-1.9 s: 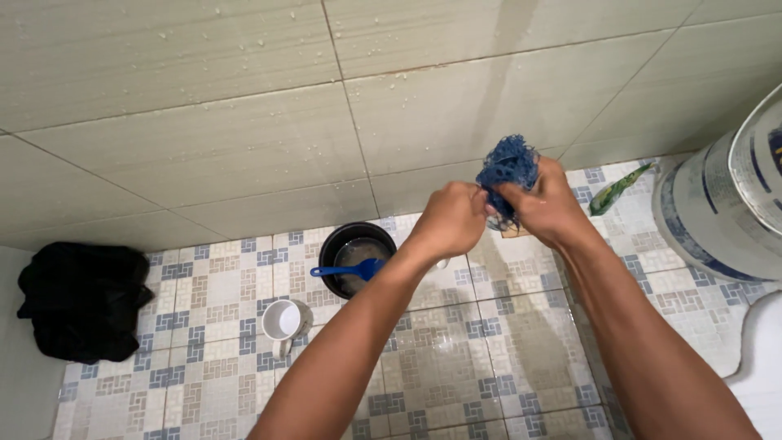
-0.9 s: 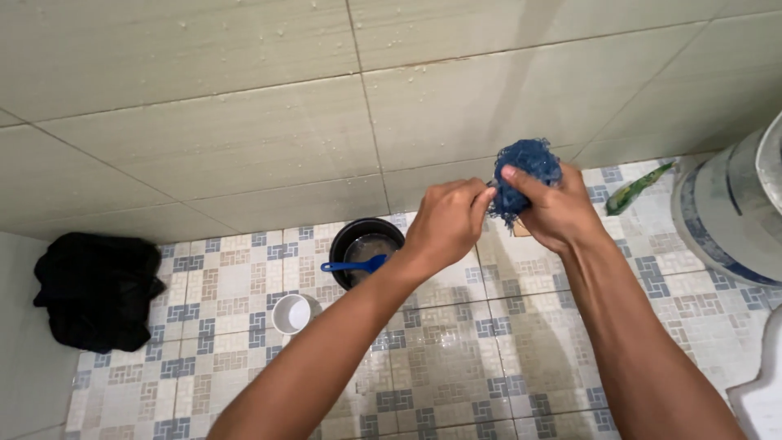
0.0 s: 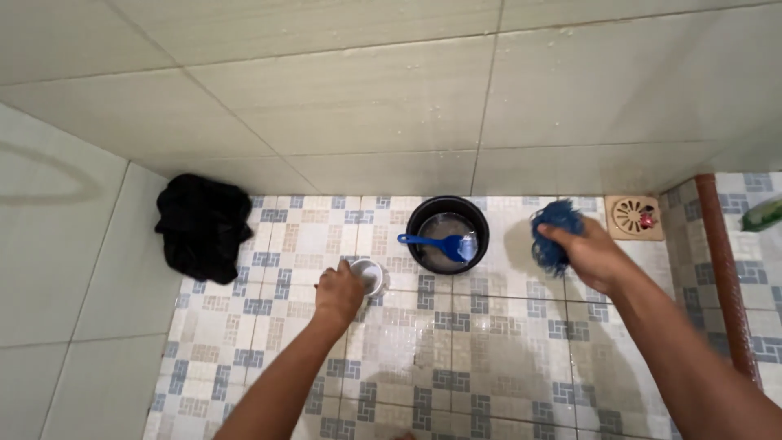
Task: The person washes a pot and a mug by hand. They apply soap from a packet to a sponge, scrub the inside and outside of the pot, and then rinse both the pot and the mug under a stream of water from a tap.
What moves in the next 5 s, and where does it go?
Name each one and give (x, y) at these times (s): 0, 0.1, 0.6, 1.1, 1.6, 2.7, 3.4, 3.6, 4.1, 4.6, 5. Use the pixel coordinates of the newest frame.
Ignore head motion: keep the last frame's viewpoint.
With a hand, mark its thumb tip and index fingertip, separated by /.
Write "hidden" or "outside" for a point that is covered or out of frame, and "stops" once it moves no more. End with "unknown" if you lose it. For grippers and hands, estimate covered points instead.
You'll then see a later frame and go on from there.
blue mesh scrubber: (555, 236) (549, 244) (557, 243) (612, 213) (732, 182) (761, 166) (760, 162) (767, 159) (762, 168) outside outside
blue plastic rice paddle: (442, 244) (442, 244) (442, 244) (448, 245) (545, 202) (725, 194) (740, 193) (749, 198) (744, 201) (720, 198) (714, 185)
left hand: (350, 288)/(346, 286) (356, 290)/(353, 288) (368, 290)/(366, 290) (435, 246)/(434, 244) (537, 214)/(532, 210) (710, 222)/(729, 207) (729, 220)/(747, 206) (733, 226)/(757, 212) (720, 229)/(740, 211) (680, 216)/(684, 241) (684, 215)/(694, 204)
right hand: (543, 227)/(540, 228) (538, 237)/(533, 238) (568, 230)/(551, 229) (619, 207)/(618, 204) (737, 170)/(734, 148) (763, 184)/outside (777, 179)/outside (767, 180)/outside (755, 194)/(768, 161) outside outside

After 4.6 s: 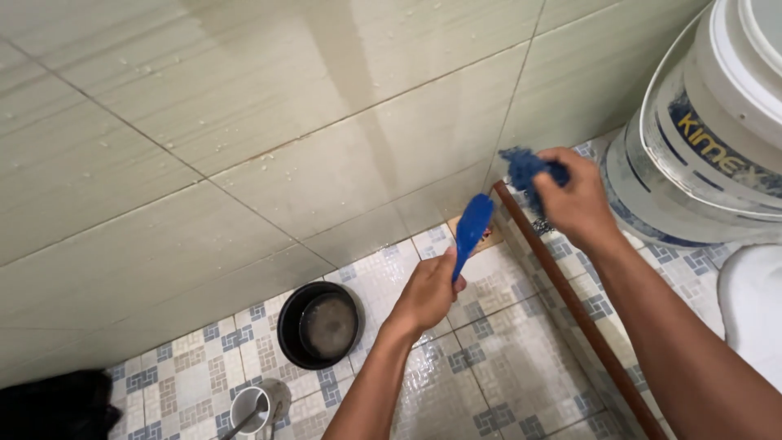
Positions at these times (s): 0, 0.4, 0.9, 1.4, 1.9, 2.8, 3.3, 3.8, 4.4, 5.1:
blue mesh scrubber: (532, 172) (497, 179) (468, 194) (468, 213) (479, 195) (509, 221) (491, 246) (452, 232) (453, 216) (435, 241)
blue plastic rice paddle: (470, 230) (454, 228) (462, 237) (462, 242) (466, 239) (479, 222) (448, 266) (438, 259) (443, 200) (403, 242)
left hand: (455, 253)/(471, 267) (450, 257)/(458, 240) (458, 258)/(466, 240) (459, 262)/(466, 252) (456, 262)/(463, 254) (468, 250)/(474, 259) (426, 271)/(417, 273) (412, 261)/(403, 267) (436, 230)/(428, 236) (387, 217)/(386, 200)
right hand: (539, 170)/(536, 159) (510, 195)/(500, 157) (475, 200)/(478, 188) (472, 215)/(477, 210) (485, 195)/(489, 191) (481, 212)/(475, 232) (465, 263)/(475, 270) (426, 257)/(432, 264) (433, 208)/(428, 214) (411, 242)/(413, 250)

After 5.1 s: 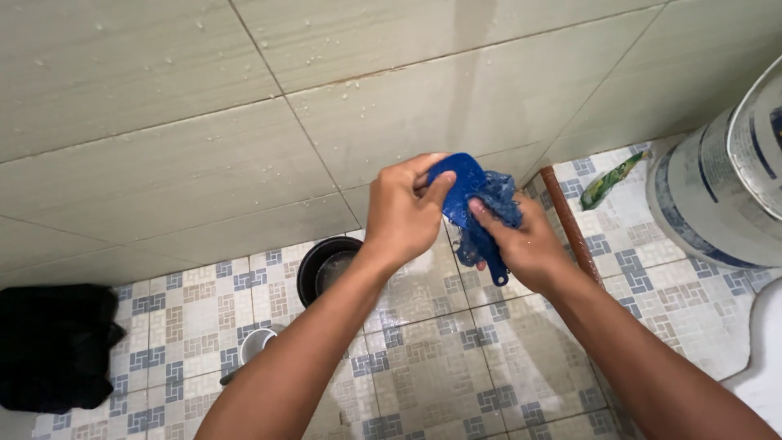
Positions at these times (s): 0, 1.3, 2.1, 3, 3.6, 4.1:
blue mesh scrubber: (494, 208) (462, 271) (482, 272) (570, 272) (549, 282) (548, 287)
blue plastic rice paddle: (464, 202) (282, 313) (263, 359) (237, 356) stops
black pot: (330, 271) (330, 271) (330, 271) (344, 283) (400, 257) (468, 230)
left hand: (452, 173)/(453, 157) (257, 331)/(243, 330) (236, 376)/(240, 368) (334, 314)/(338, 311) (387, 294)/(385, 274) (448, 270)/(408, 229)
right hand: (469, 205)/(467, 214) (442, 280)/(453, 288) (472, 274)/(474, 277) (579, 251)/(568, 248) (552, 259)/(537, 259) (546, 263)/(532, 251)

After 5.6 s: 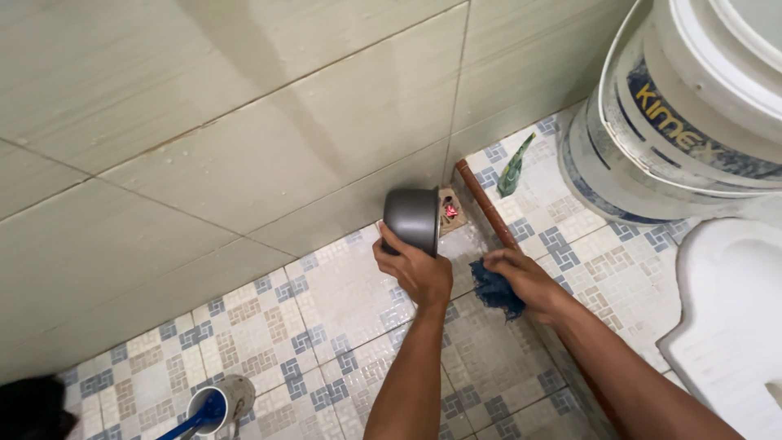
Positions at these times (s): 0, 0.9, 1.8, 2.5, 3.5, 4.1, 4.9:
blue mesh scrubber: (496, 288) hidden (428, 271) (375, 297) (423, 284) (430, 290) (434, 291)
black pot: (412, 221) (412, 233) (382, 285) stops
green dish soap packet: (514, 166) (513, 162) (398, 245) (372, 290) (345, 309) (342, 314) (339, 318)
left hand: (431, 256)/(380, 224) (419, 265)/(369, 252) (378, 317)/(369, 301) (387, 301)/(373, 277) (355, 318)/(352, 312) (351, 323)/(349, 318) (351, 325)/(347, 320)
right hand: (491, 263)/(482, 263) (492, 176)/(516, 180) (411, 247)/(425, 250) (360, 289)/(376, 291) (402, 280)/(404, 277) (408, 289)/(410, 285) (413, 288)/(414, 284)

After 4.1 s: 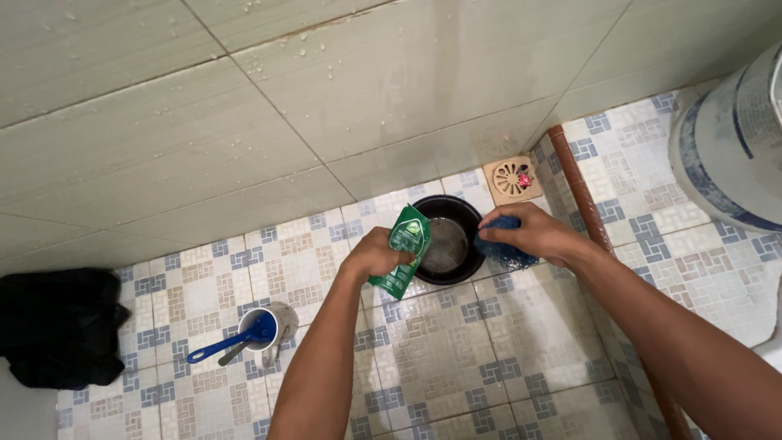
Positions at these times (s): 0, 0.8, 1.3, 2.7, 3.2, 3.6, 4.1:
blue mesh scrubber: (503, 241) (507, 242) (510, 243) (506, 226) (526, 207) (541, 192) (560, 174)
black pot: (444, 240) (444, 240) (444, 240) (444, 240) (444, 240) (444, 240) (447, 222)
green dish soap packet: (402, 251) (399, 252) (398, 253) (484, 220) (616, 110) (636, 83) (655, 88)
left hand: (411, 260)/(407, 256) (411, 262)/(405, 258) (410, 264)/(404, 259) (470, 235)/(480, 214) (479, 216)/(457, 172) (424, 245)/(388, 246) (437, 245)/(432, 230)
right hand: (481, 236)/(481, 233) (486, 235)/(484, 233) (490, 234)/(487, 232) (495, 230)/(487, 199) (628, 112)/(627, 115) (645, 78)/(654, 54) (551, 150)/(550, 152)

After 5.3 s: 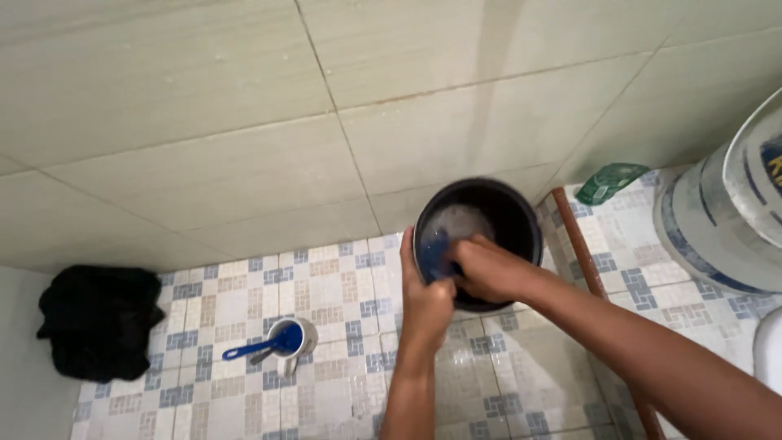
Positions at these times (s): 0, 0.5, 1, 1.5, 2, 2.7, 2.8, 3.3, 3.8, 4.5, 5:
blue mesh scrubber: (437, 254) (473, 201) (480, 196) (501, 179) (488, 184) (480, 182) (477, 185) (479, 181) (472, 181) (489, 178) (487, 180)
black pot: (478, 244) (486, 229) (514, 204) (523, 199) (526, 215) (515, 215) (513, 219) (512, 221) (514, 215) (530, 212) (526, 212)
left hand: (448, 277)/(409, 225) (459, 270)/(416, 209) (482, 253)/(447, 189) (476, 243)/(443, 165) (474, 260)/(440, 168) (469, 269)/(426, 171) (467, 267)/(426, 173) (468, 270)/(427, 174) (474, 267)/(428, 170) (477, 267)/(438, 173) (479, 264)/(436, 168)
right hand: (468, 267)/(458, 258) (481, 220)/(479, 209) (483, 206)/(473, 190) (501, 212)/(485, 194) (513, 202)/(502, 177) (510, 191)/(497, 165) (508, 198)/(495, 174) (505, 205)/(494, 175) (505, 206)/(491, 178) (527, 185)/(514, 154) (520, 188)/(514, 171)

